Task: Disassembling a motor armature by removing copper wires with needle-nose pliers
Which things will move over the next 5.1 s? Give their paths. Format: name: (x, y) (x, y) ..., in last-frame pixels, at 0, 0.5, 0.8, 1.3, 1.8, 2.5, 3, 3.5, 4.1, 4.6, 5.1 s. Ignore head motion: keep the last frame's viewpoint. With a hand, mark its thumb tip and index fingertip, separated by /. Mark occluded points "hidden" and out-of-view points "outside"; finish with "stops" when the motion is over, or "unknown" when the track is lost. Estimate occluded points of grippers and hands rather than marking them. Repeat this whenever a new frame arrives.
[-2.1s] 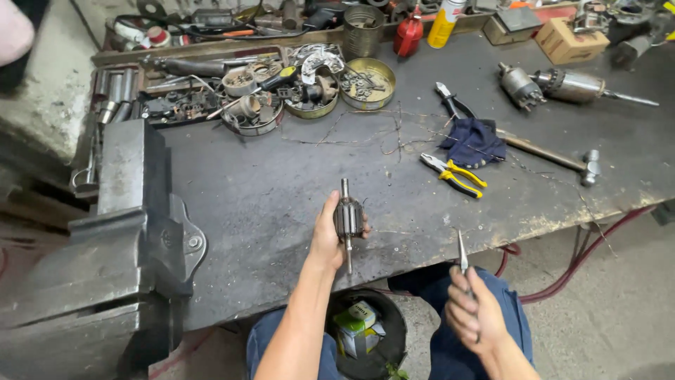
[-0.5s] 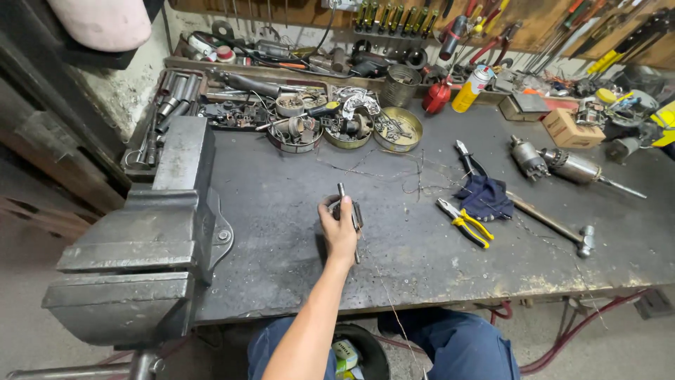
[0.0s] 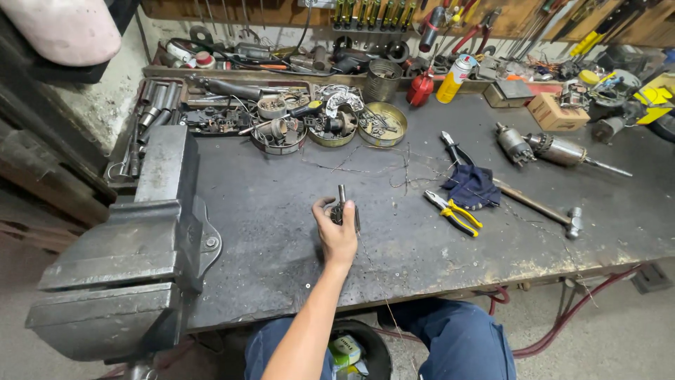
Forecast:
motor armature with steel shaft: (344, 215) (339, 213) (319, 208) (326, 211) (327, 214) (324, 213) (341, 218) (339, 226) (352, 232) (347, 234) (343, 231)
needle-nose pliers with dark handles: hidden (457, 369) (440, 236) (354, 258) (347, 250) (349, 262) (376, 236) (381, 234) (392, 246) (394, 257) (386, 285)
long strand of copper wire: hidden (429, 316) (478, 187) (452, 195) (452, 200) (457, 214) (470, 207) (474, 219) (480, 215) (481, 219) (462, 219)
left hand: (348, 204)/(332, 201) (338, 200)/(333, 199) (312, 198)/(307, 200) (322, 200)/(316, 200) (329, 202)/(321, 200) (325, 196)/(316, 202) (339, 201)/(338, 201) (329, 215)/(326, 211) (339, 215)/(358, 213) (331, 220)/(349, 214) (326, 223)/(344, 215)

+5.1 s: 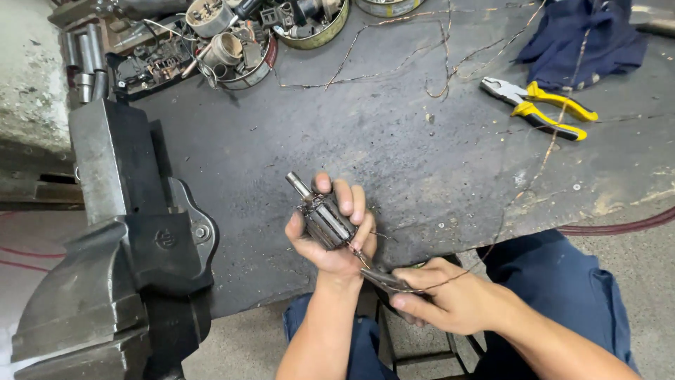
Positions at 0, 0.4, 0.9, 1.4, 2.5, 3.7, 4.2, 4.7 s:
motor armature with steel shaft: (327, 221) (331, 218) (335, 207) (332, 211) (367, 208) (403, 248) (337, 202) (315, 188)
needle-nose pliers with dark handles: (406, 287) (402, 287) (411, 260) (393, 281) (437, 244) (606, 136) (443, 125) (337, 39)
long strand of copper wire: (543, 164) (538, 182) (529, 179) (533, 193) (562, 180) (576, 57) (573, 84) (493, 49)
left hand: (297, 218)/(325, 193) (300, 211)/(329, 190) (308, 197)/(333, 180) (303, 199)/(337, 183) (381, 200)/(356, 159) (427, 267)/(416, 224) (303, 187)/(340, 175) (282, 177)/(309, 160)
right hand: (395, 304)/(407, 308) (395, 301)/(403, 289) (416, 267)/(421, 291) (395, 292)/(403, 307) (437, 255)/(431, 273) (665, 108)/(631, 116) (451, 113)/(434, 138) outside/(329, 34)

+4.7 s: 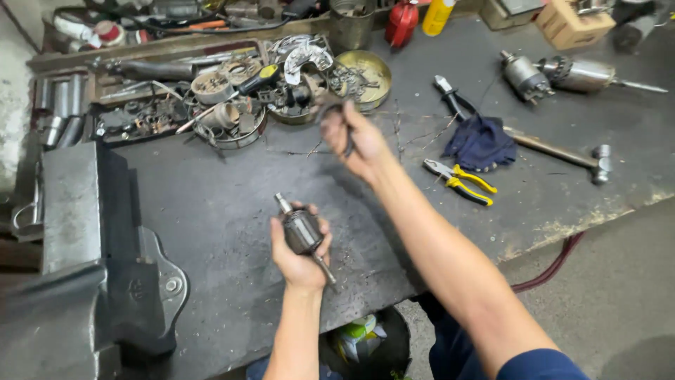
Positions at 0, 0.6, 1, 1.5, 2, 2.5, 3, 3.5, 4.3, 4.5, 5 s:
motor armature with steel shaft: (302, 231) (277, 244) (295, 233) (297, 240) (290, 219) (316, 232) (351, 215) (350, 216) (355, 219) (353, 218) (351, 223)
needle-nose pliers with dark handles: (337, 116) (284, 123) (356, 222) (216, 189) (407, 224) (415, 201) (393, 221) (392, 215) (399, 218) (398, 218) (397, 227)
long strand of copper wire: (432, 137) (413, 176) stops
left hand: (273, 220)/(298, 207) (245, 237)/(273, 219) (269, 224)/(289, 208) (263, 226)/(283, 217) (270, 212)/(274, 199) (336, 228)/(287, 198) (325, 205)/(345, 195) (333, 213)/(337, 197) (337, 217)/(346, 197) (343, 221)/(346, 196) (352, 238)/(351, 199)
right hand: (348, 90)/(332, 112) (280, 137)/(273, 133) (363, 220)/(338, 224) (209, 174)/(204, 182) (413, 215)/(397, 237) (396, 206)/(400, 204) (374, 231)/(374, 214) (366, 233)/(371, 211) (367, 236)/(377, 219) (367, 233)/(377, 218) (364, 244)/(376, 225)

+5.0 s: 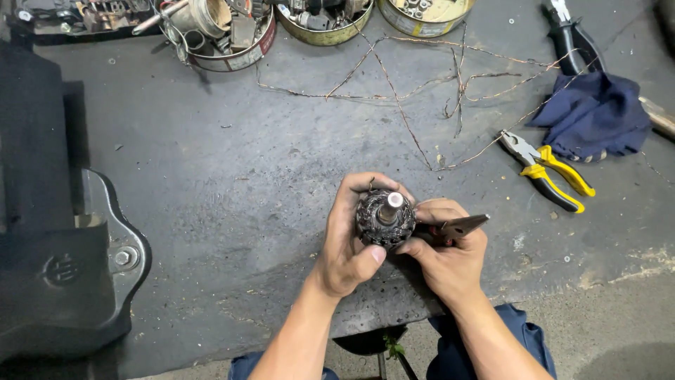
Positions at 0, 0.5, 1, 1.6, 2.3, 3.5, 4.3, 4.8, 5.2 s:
motor armature with steel shaft: (384, 217) (386, 230) (381, 222) (381, 221) (386, 222) (387, 229) (381, 258) (380, 256) (377, 231)
needle-nose pliers with dark handles: (448, 230) (440, 238) (436, 237) (435, 233) (436, 230) (438, 225) (432, 242) (433, 242) (427, 225)
left hand: (386, 255)/(393, 185) (395, 265)/(392, 195) (390, 257)/(385, 187) (395, 255)/(383, 186) (409, 255)/(388, 188) (426, 267)/(386, 172) (433, 268)/(398, 224) (434, 267)/(398, 223) (414, 231)/(385, 198)
right hand: (395, 244)/(416, 218) (399, 242)/(411, 226) (398, 240)/(408, 225) (396, 236)/(404, 220) (401, 230)/(404, 215) (403, 234)/(403, 213) (400, 255)/(399, 239) (398, 252)/(399, 236) (406, 225)/(395, 207)

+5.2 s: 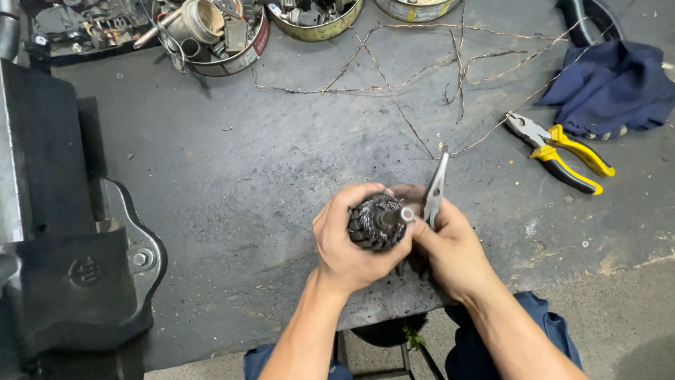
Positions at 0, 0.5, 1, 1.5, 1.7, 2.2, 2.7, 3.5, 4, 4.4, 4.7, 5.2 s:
motor armature with steel shaft: (377, 223) (359, 211) (358, 216) (358, 216) (359, 217) (354, 218) (356, 219) (359, 221) (358, 219) (360, 218) (363, 219) (343, 194)
needle-nose pliers with dark handles: (430, 214) (423, 304) (400, 319) (390, 321) (393, 318) (391, 311) (388, 317) (391, 320) (407, 301) (410, 299) (411, 298) hidden
left hand: (411, 222)/(378, 190) (395, 209)/(359, 179) (394, 215)/(360, 184) (395, 216)/(359, 186) (396, 217)/(361, 187) (393, 216)/(356, 189) (394, 217)/(357, 189) (396, 220)/(360, 191) (395, 218)/(361, 190) (394, 219)/(365, 189) (394, 217)/(367, 189) (375, 202)/(339, 171)
right hand: (409, 216)/(398, 197) (433, 316)/(407, 333) (418, 337)/(375, 351) (403, 341)/(360, 346) (408, 341)/(364, 352) (402, 330)/(355, 329) (393, 345)/(350, 345) (397, 350)/(353, 352) (407, 327)/(370, 327) (410, 322)/(365, 316) (414, 316)/(371, 317) (359, 358)/(373, 340)

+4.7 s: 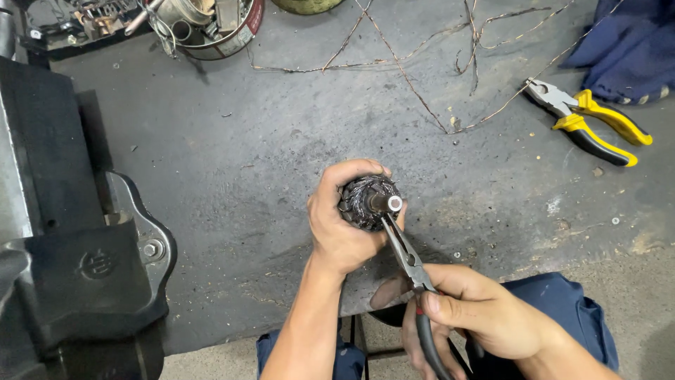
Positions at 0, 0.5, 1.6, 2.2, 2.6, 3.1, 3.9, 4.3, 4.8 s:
motor armature with steel shaft: (369, 203) (348, 177) (371, 209) (366, 209) (362, 201) (385, 214) (400, 210) (395, 211) (403, 224)
needle-nose pliers with dark handles: (422, 283) hidden (404, 276) (398, 277) (402, 264) (427, 274) (437, 254) (429, 269) (437, 291)
left hand: (402, 200)/(372, 171) (383, 185)/(343, 154) (404, 210)/(377, 177) (402, 210)/(372, 178) (401, 201)/(368, 172) (401, 226)/(404, 188) (401, 190)/(408, 184) (394, 190)/(403, 186) (407, 213)/(422, 204)
right hand: (426, 302)/(381, 303) (370, 344)/(384, 326) (396, 289)/(384, 296) (386, 285)/(390, 273) (387, 273)/(404, 255) (409, 299)/(389, 287) (441, 266)/(438, 242) (420, 284)/(419, 265) (424, 307)/(388, 292)

